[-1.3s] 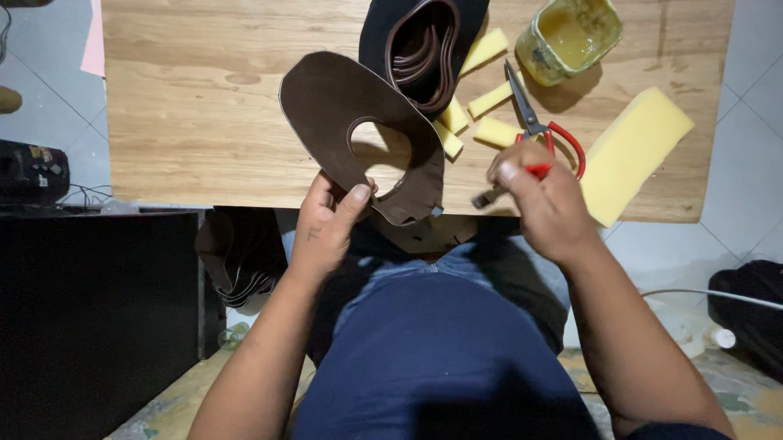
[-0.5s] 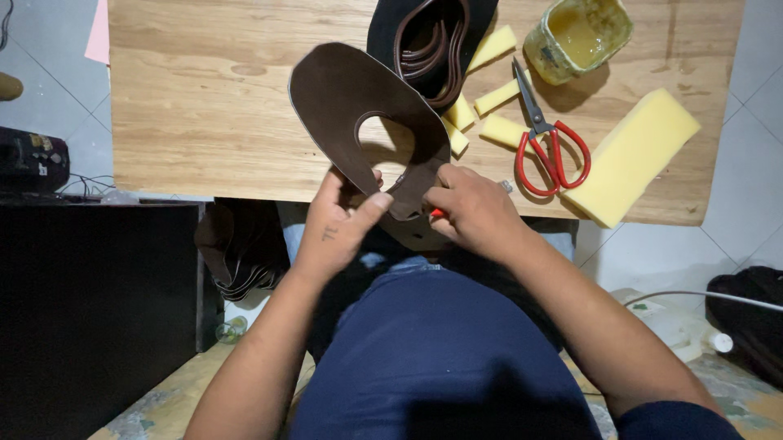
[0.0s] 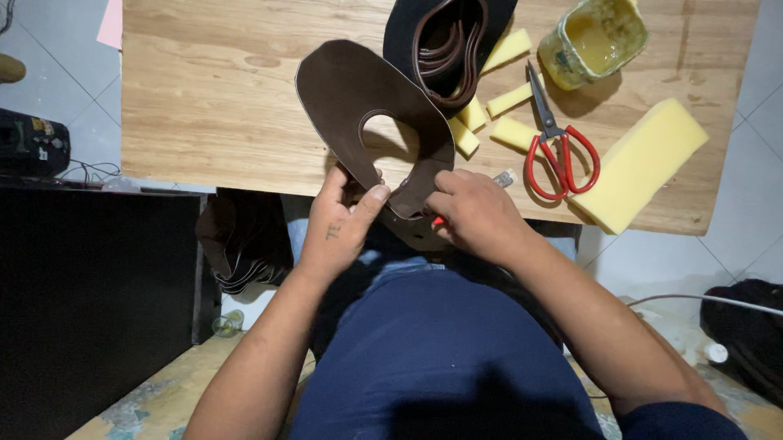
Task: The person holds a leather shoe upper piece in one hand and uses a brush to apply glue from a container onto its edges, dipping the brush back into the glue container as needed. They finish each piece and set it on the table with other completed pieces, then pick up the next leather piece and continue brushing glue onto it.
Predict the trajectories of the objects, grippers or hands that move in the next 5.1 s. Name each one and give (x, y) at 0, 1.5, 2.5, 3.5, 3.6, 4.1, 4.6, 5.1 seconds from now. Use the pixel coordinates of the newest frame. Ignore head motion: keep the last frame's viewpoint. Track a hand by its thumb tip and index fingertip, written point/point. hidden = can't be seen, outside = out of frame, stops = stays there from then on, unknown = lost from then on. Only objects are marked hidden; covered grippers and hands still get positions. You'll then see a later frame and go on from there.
brown-lined leather shoe upper: (376, 120) (381, 166) (297, 148) outside outside outside stops
brown-lined leather shoe upper: (448, 44) (448, 44) (448, 44) (448, 44) (448, 44) (448, 44) (459, 0) (353, 243)
red-tipped glue brush: (471, 200) (437, 217) (510, 177) (505, 205) (504, 203) (566, 345) (542, 232) (529, 169)
left hand: (383, 193)/(375, 168) (360, 212)/(372, 200) (254, 173)/(280, 165) outside outside (284, 104)/(267, 82) (422, 95)/(386, 77) (382, 136)/(397, 122)
right hand: (440, 224)/(438, 210) (437, 233)/(440, 216) (538, 153)/(531, 157) (521, 194)/(515, 195) (517, 195)/(509, 191) (634, 419)/(595, 379) outside (502, 176)/(497, 155)

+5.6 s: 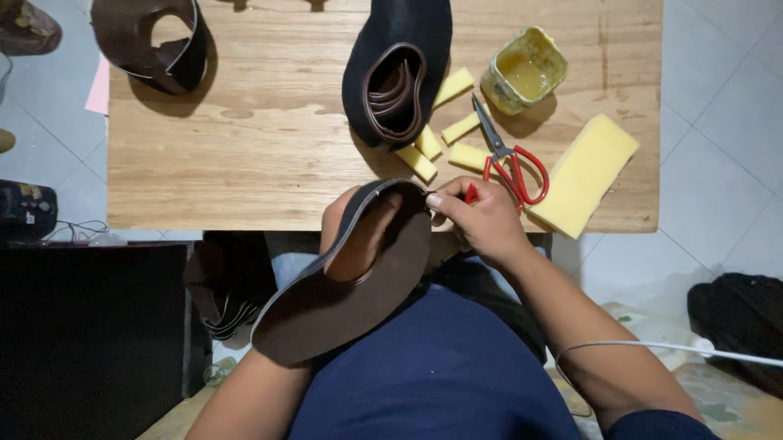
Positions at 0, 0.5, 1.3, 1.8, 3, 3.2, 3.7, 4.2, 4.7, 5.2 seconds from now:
brown-lined leather shoe upper: (349, 271) (350, 263) (346, 234) (356, 240) (355, 226) (360, 210) (362, 196) (356, 201) stops
red-tipped glue brush: (470, 198) (495, 197) (578, 43) (461, 191) (448, 198) (527, 130) (606, 26) (442, 195) (454, 195) (635, 148)
left hand: (396, 203)/(392, 200) (409, 213)/(410, 201) (379, 208)/(394, 183) (388, 210)/(400, 178) (388, 206)/(403, 183) (391, 208)/(407, 192) (394, 212)/(418, 190) (389, 211)/(413, 186) (393, 216)/(413, 186) (382, 210)/(403, 179)
right hand: (433, 204)/(434, 208) (461, 186)/(461, 197) (572, 49)/(576, 39) (460, 192)/(462, 184) (449, 190)/(445, 190) (524, 130)/(519, 127) (590, 39)/(598, 27) (444, 202)/(443, 191) (451, 193)/(450, 192) (651, 141)/(651, 145)

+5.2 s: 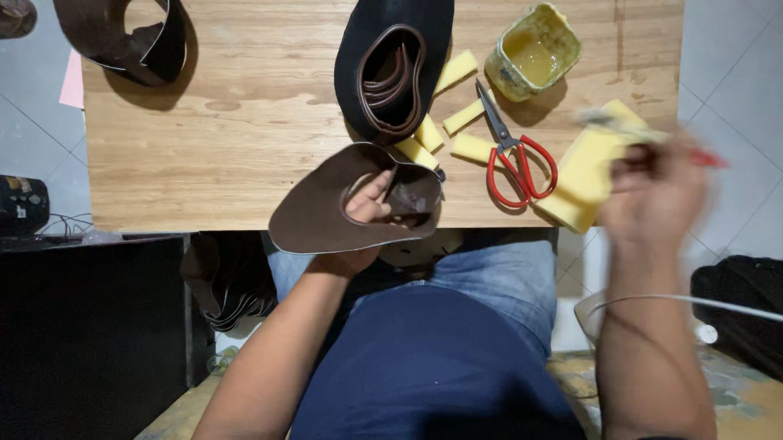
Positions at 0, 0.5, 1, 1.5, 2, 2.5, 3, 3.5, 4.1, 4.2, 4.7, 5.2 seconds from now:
brown-lined leather shoe upper: (355, 202) (358, 208) (362, 217) (357, 205) (357, 211) (351, 200) (347, 204) (366, 234) (367, 206) (365, 206) (355, 197) (352, 189)
red-tipped glue brush: (651, 137) (542, 175) (446, 208) (452, 183) (438, 198) (435, 202) (436, 209) (445, 204) (589, 72) (569, 54) (501, 154) (431, 191)
left hand: (381, 206)/(402, 172) (386, 204)/(394, 169) (392, 209)/(405, 171) (389, 208)/(407, 173) (390, 200)/(392, 194) (383, 196)/(389, 204) (382, 198)/(384, 203) (407, 216)/(403, 184) (390, 204)/(399, 193) (402, 211)/(405, 189) (380, 199)/(392, 184) (383, 193)/(388, 188)
right hand: (669, 130)/(669, 134) (683, 350)/(717, 337) (451, 209)/(447, 203) (453, 188)/(451, 179) (436, 207)/(433, 198) (435, 210)/(433, 199) (439, 222)/(435, 213) (438, 208)/(441, 198) (577, 80)/(583, 71) (566, 48)/(573, 38) (501, 158)/(502, 148) (430, 206)/(423, 189)

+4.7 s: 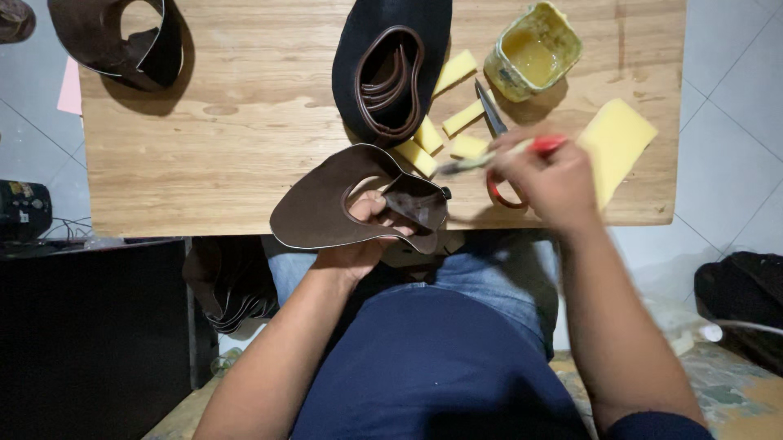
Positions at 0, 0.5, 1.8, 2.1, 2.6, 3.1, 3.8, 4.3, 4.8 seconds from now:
brown-lined leather shoe upper: (355, 200) (351, 191) (369, 208) (369, 209) (371, 226) (355, 223) (375, 234) (359, 200) (331, 186)
red-tipped glue brush: (502, 155) (431, 194) (444, 204) (448, 217) (573, 76) (612, 50) (440, 204) (460, 206) (427, 206)
left hand: (379, 202)/(392, 186) (383, 195)/(388, 190) (398, 206)/(397, 215) (394, 206)/(410, 199) (392, 206)/(398, 189) (398, 209)/(391, 180) (404, 207)/(407, 196) (384, 201)/(388, 192) (370, 192)/(380, 196)
right hand: (501, 160)/(502, 149) (430, 209)/(423, 192) (448, 208)/(444, 201) (454, 230)/(454, 219) (573, 86)/(593, 75) (600, 38)/(598, 46) (438, 213)/(442, 201) (451, 211)/(456, 204) (425, 217)/(421, 203)

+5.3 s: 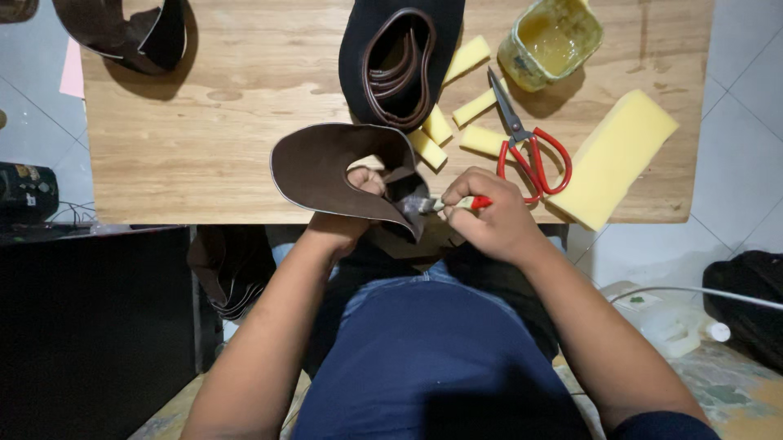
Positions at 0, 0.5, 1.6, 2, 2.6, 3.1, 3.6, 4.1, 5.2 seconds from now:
brown-lined leather shoe upper: (345, 175) (352, 154) (350, 153) (361, 150) (356, 152) (347, 168) (349, 167) (344, 207) (351, 217)
red-tipped glue brush: (453, 203) (433, 210) (461, 208) (436, 206) (432, 223) (424, 219) (434, 201) (435, 208) (451, 223)
left hand: (383, 180)/(383, 195) (377, 180)/(377, 190) (379, 175)/(382, 191) (384, 180)/(384, 190) (381, 177)/(380, 191) (385, 190)/(386, 193) (383, 187)/(382, 196) (378, 188)/(388, 174) (384, 202)/(389, 177)
right hand: (452, 213)/(452, 205) (431, 225)/(430, 214) (461, 223)/(458, 211) (432, 235)/(429, 221) (432, 236)/(426, 227) (421, 232)/(413, 220) (430, 234)/(428, 222) (432, 218)/(425, 206) (447, 234)/(447, 227)

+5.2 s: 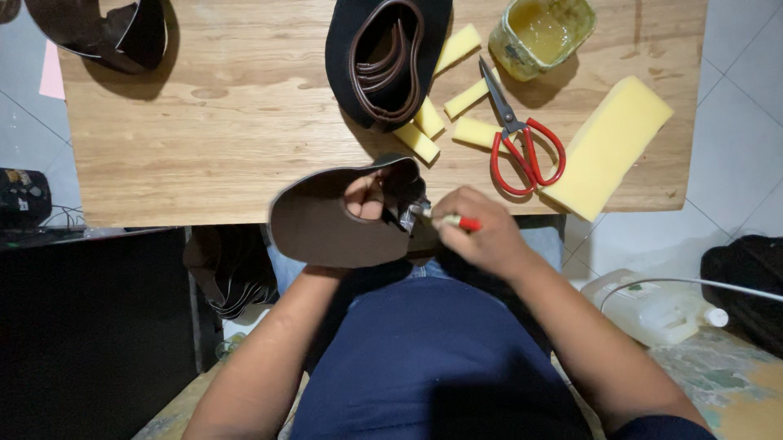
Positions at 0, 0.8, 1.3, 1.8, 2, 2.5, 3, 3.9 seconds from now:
brown-lined leather shoe upper: (345, 214) (342, 201) (328, 174) (357, 213) (341, 187) (232, 129) (184, 14) outside
red-tipped glue brush: (445, 218) (450, 204) (501, 198) (429, 165) (436, 153) (455, 160) (466, 187) (470, 164)
left hand: (377, 198)/(382, 172) (383, 189)/(393, 174) (369, 177)/(380, 187) (387, 211)/(385, 223) (318, 190)/(352, 196) (234, 142)/(241, 130) (165, 1)/outside (369, 103)/(326, 91)
right hand: (441, 229)/(441, 222) (446, 207)/(445, 199) (490, 190)/(490, 182) (408, 178)/(415, 162) (415, 171)/(426, 160) (414, 170)/(408, 157) (432, 200)/(430, 187) (437, 170)/(433, 164)

